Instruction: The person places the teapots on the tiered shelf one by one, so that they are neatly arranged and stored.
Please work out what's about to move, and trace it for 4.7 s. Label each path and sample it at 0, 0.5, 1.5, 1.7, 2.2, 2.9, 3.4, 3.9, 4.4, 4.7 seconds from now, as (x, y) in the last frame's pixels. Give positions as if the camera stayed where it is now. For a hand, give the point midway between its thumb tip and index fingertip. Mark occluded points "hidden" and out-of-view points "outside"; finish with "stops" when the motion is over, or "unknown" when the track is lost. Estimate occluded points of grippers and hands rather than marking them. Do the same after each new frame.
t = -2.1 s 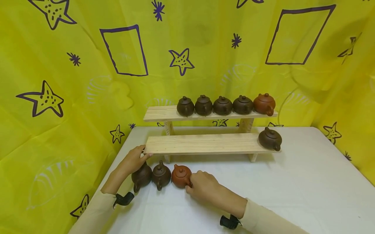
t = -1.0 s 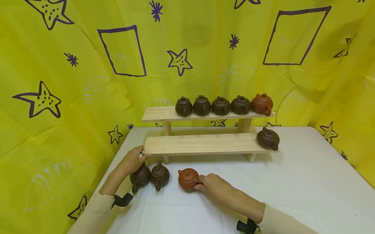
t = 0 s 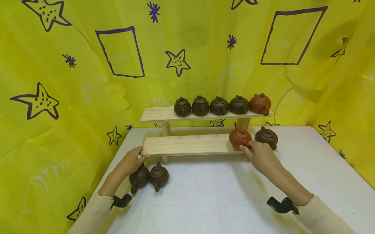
dark brown long-spouted teapot: (159, 176) (159, 176) (159, 176) (159, 176) (159, 176) (161, 176) (161, 176) (171, 179) (196, 165) (214, 142)
right hand: (246, 151) (252, 151) (247, 168) (231, 176) (179, 200) (171, 192) (170, 187) (183, 189) (208, 177) (222, 156)

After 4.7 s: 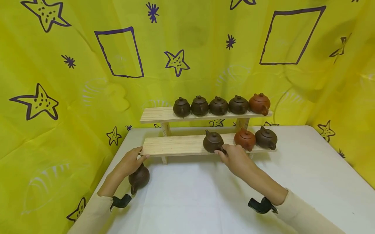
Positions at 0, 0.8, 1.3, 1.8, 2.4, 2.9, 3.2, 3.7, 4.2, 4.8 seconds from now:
dark brown long-spouted teapot: (213, 142) (225, 139) stops
round dark brown teapot: (139, 177) (139, 177) (139, 177) (139, 177) (139, 177) (141, 176) (142, 176) (145, 181) (161, 181) (195, 143)
right hand: (222, 156) (230, 149) (230, 156) (193, 177) (144, 196) (151, 189) (154, 184) (157, 188) (175, 191) (204, 157)

